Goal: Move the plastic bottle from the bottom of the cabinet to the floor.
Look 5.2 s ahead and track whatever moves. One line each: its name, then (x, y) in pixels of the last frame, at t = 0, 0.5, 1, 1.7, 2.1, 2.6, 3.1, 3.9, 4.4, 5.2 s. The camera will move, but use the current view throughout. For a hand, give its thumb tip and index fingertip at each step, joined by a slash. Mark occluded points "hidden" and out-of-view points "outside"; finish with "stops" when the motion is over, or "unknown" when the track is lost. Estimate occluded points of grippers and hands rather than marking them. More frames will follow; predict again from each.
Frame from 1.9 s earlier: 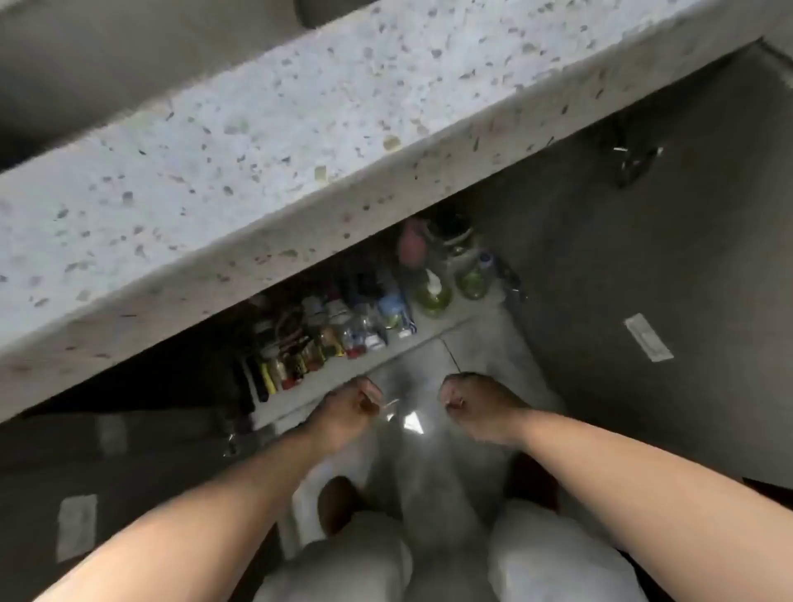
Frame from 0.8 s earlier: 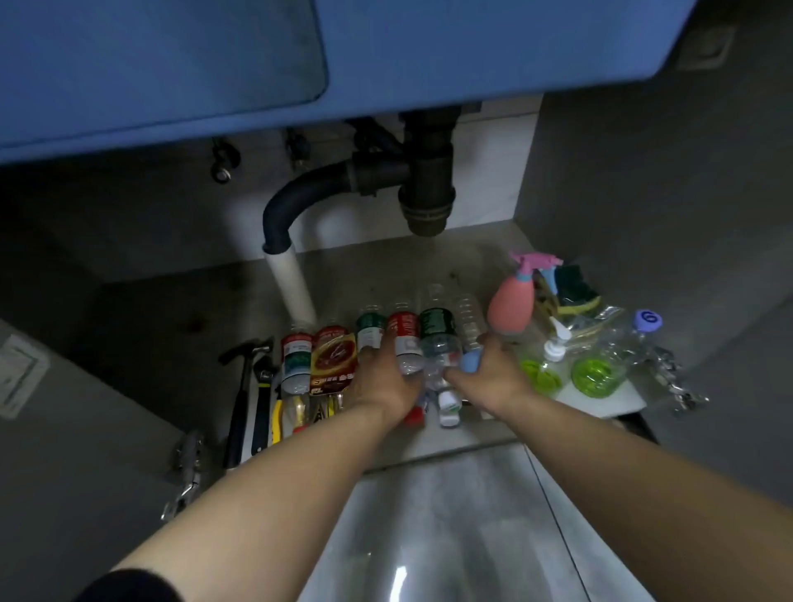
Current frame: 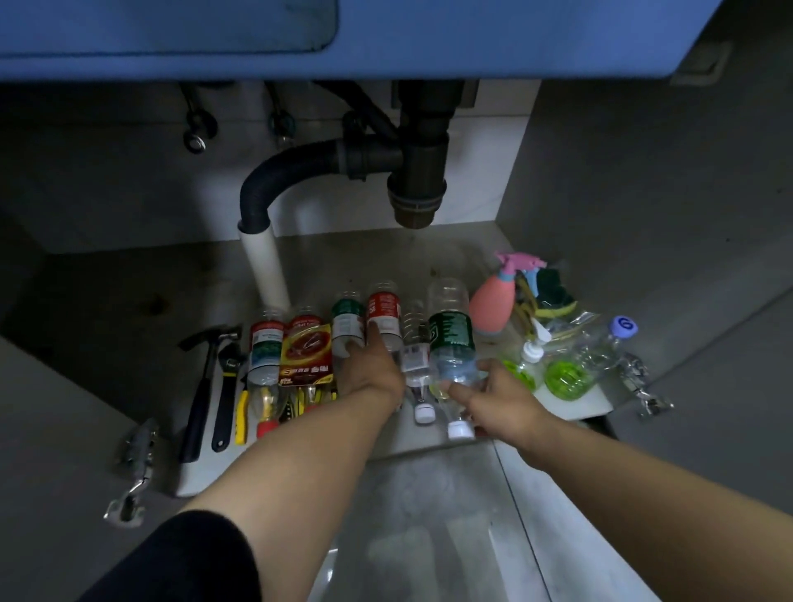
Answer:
clear bottle with dark green label and white cap: (452, 345) (570, 420) (667, 593) (636, 490) stops
clear bottle with red label and red cap: (385, 320) (433, 354) (610, 554) (558, 512) (561, 510) (595, 482) (602, 479) stops
clear bottle with white and orange label: (416, 355) (416, 355) (416, 355) (416, 355) (416, 355) (416, 355) (416, 355) (420, 347) (516, 542) (535, 509)
clear bottle with light blue label: (455, 356) (455, 356) (455, 356) (455, 356) (455, 356) (455, 356) (455, 356) (456, 357) (580, 535) (566, 500)
left hand: (400, 362)/(367, 321) (436, 416)/(423, 365) outside/(561, 563) (584, 576)/(540, 514) (597, 580)/(551, 518) (498, 523)/(499, 507) (395, 455)/(405, 438) (444, 370)/(410, 332) (532, 586)/(491, 496) (556, 539)/(535, 487)
right hand: (440, 379)/(471, 360) (575, 474)/(587, 423) outside (651, 553)/(638, 549) (574, 544)/(569, 549) (613, 552)/(633, 521) (496, 475)/(493, 437) (451, 381)/(476, 358) (578, 563)/(592, 543) (577, 556)/(571, 504)

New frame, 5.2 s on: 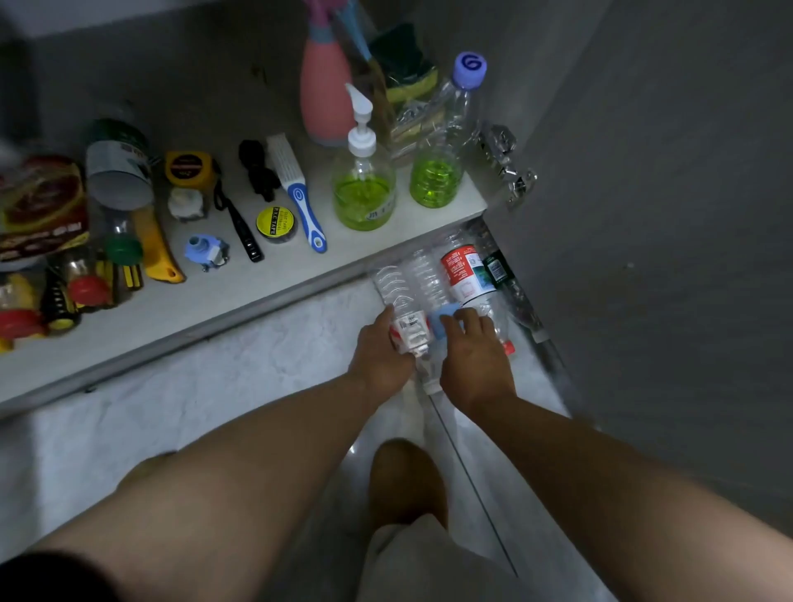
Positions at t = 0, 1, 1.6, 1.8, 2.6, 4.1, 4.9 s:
clear bottle with light blue label: (444, 313) (456, 331) (456, 331) (456, 331) (456, 331) hidden hidden
clear bottle with red label and red cap: (12, 292) (12, 292) outside outside (264, 318) (430, 301) (427, 326)
clear bottle with green-white label and green cap: (120, 180) (120, 180) (114, 171) (121, 171) (376, 347) (470, 288) (462, 285)
left hand: (425, 351)/(406, 308) (54, 278)/(60, 248) outside outside (272, 332)/(255, 273) (450, 313)/(421, 302) (297, 296)/(294, 269)
right hand: (449, 361)/(444, 315) (246, 294)/(239, 268) (96, 194)/(155, 182) (101, 202)/(157, 186) (393, 403)/(406, 359) (478, 341)/(507, 293) (372, 318)/(364, 287)

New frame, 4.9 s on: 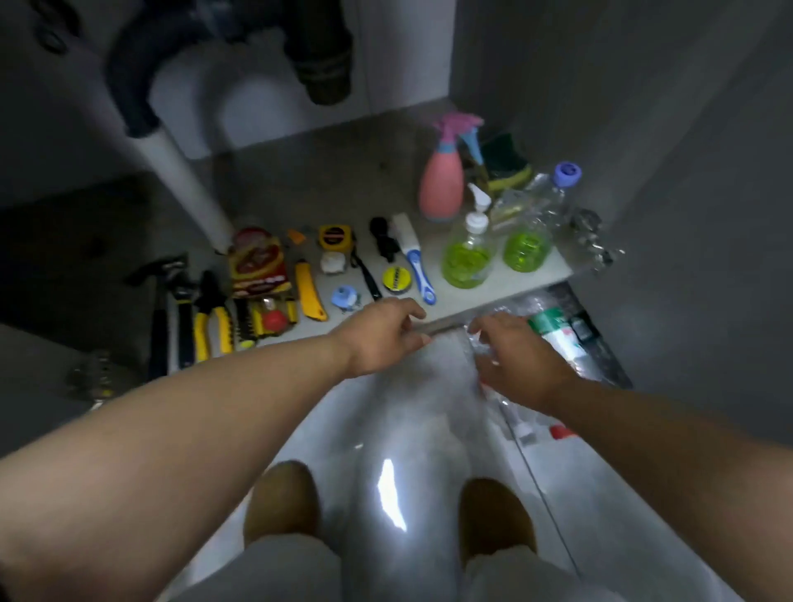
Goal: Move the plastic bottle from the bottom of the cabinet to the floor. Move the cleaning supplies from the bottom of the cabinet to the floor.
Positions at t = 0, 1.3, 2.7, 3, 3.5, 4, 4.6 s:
clear bottle with red label and red cap: (268, 298) (253, 261) (460, 378) (464, 376) (469, 382) stops
red and yellow packet: (259, 264) (364, 253) (554, 323) (553, 321) (547, 312) (554, 322) (554, 322)
left hand: (428, 336)/(422, 316) (277, 267)/(225, 244) (479, 395)/(448, 378) (483, 405)/(466, 376) (459, 386)/(455, 370) (445, 282)/(446, 242) (471, 227)/(481, 202)
right hand: (481, 359)/(473, 334) (364, 258)/(355, 254) (569, 346)/(584, 333) (572, 353)/(588, 328) (556, 348)/(546, 326) (564, 246)/(567, 190) (572, 210)/(572, 190)

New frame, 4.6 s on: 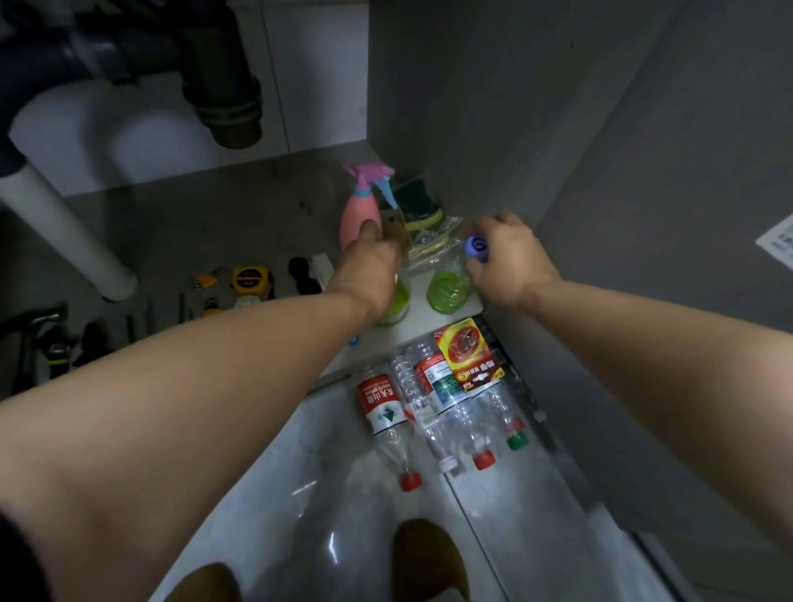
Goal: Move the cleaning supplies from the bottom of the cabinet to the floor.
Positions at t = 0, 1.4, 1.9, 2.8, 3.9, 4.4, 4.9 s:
pump bottle of green soap: (394, 295) (475, 493) (491, 513) (477, 513) (493, 488) stops
purple-capped bottle of green liquid: (457, 276) (541, 460) stops
left hand: (383, 270)/(392, 247) (505, 489)/(506, 469) (522, 514)/(524, 489) (470, 506)/(478, 479) (408, 402)/(421, 399) (332, 316)/(344, 307) (337, 289)/(318, 257)
right hand: (473, 255)/(472, 236) (603, 489)/(591, 458) (483, 552)/(508, 479) (472, 539)/(508, 512) (470, 446)/(461, 447) (388, 242)/(402, 204) (370, 158)/(378, 162)

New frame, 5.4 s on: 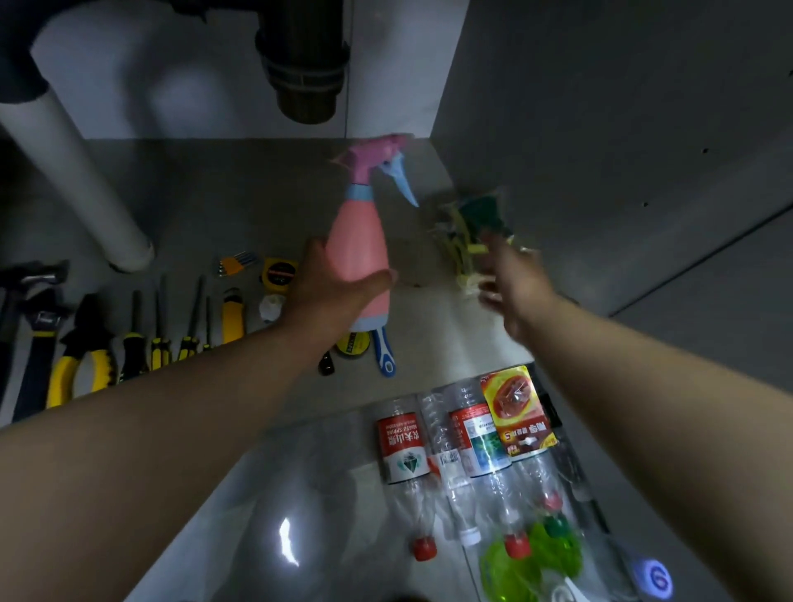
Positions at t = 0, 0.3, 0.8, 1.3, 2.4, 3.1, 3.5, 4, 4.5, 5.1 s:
pink spray bottle: (359, 248) (344, 250) (361, 270) (371, 272) (522, 542) (480, 550) (469, 554) outside (377, 489) (361, 438)
bag of yellow-green sponges: (477, 236) (482, 240) (478, 252) (505, 298) outside outside outside outside stops
left hand: (395, 269)/(342, 238) (379, 261)/(337, 240) (396, 285)/(362, 263) (416, 314)/(371, 265) outside/(578, 543) outside/(524, 539) outside/(504, 538) outside (399, 557)/(384, 465) (362, 475)/(342, 427)
right hand: (485, 227)/(477, 251) (491, 247)/(473, 274) (483, 286)/(494, 287) (527, 344)/(514, 327) outside outside outside outside (468, 535)/(468, 493) (452, 513)/(439, 513)

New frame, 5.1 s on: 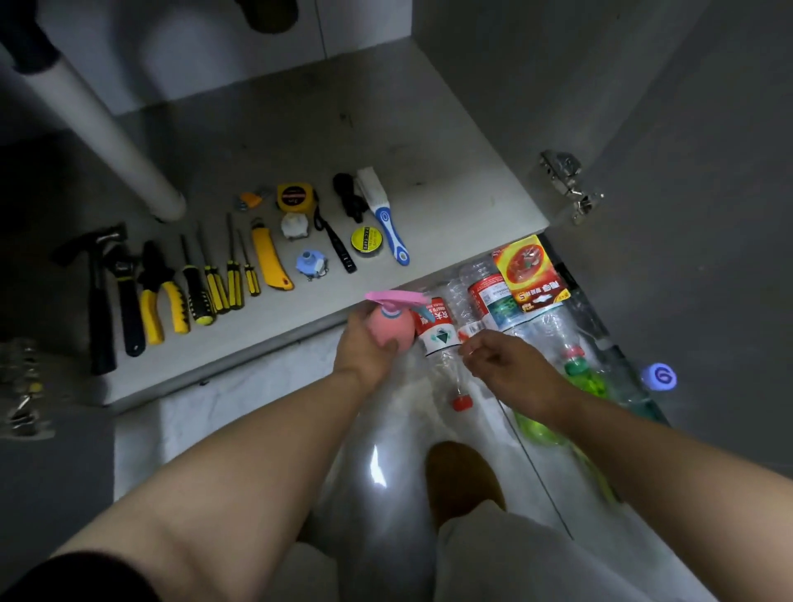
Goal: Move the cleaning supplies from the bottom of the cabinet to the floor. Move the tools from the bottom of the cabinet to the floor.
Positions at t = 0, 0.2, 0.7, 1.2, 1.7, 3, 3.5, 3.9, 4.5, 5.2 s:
blue and white scrub brush: (383, 215) (383, 215) (383, 215) (383, 192) (363, 240) (542, 525) (503, 452) stops
yellow roll of tape: (365, 238) (365, 238) (365, 238) (365, 238) (365, 238) (365, 238) (368, 240) (346, 219) (301, 227) (315, 282)
small black tool with tag: (349, 196) (349, 196) (349, 196) (349, 196) (349, 196) (349, 196) (349, 196) (349, 196) (362, 211) (370, 215)
left hand: (395, 344)/(373, 313) (388, 358)/(380, 343) (320, 285)/(327, 265) (325, 239)/(330, 227) (383, 256)/(380, 266) (359, 277)/(372, 286) (309, 246)/(321, 244) (337, 219)/(330, 212) (295, 221)/(291, 218) (311, 273)/(307, 266)
right hand: (471, 353)/(461, 356) (460, 348)/(447, 349) (402, 255)/(409, 252) (380, 237)/(396, 246) (350, 218)/(359, 203) (473, 397)/(483, 384) (370, 258)/(363, 223) (342, 237)/(349, 197) (360, 217)/(361, 202) (365, 229)/(362, 220)

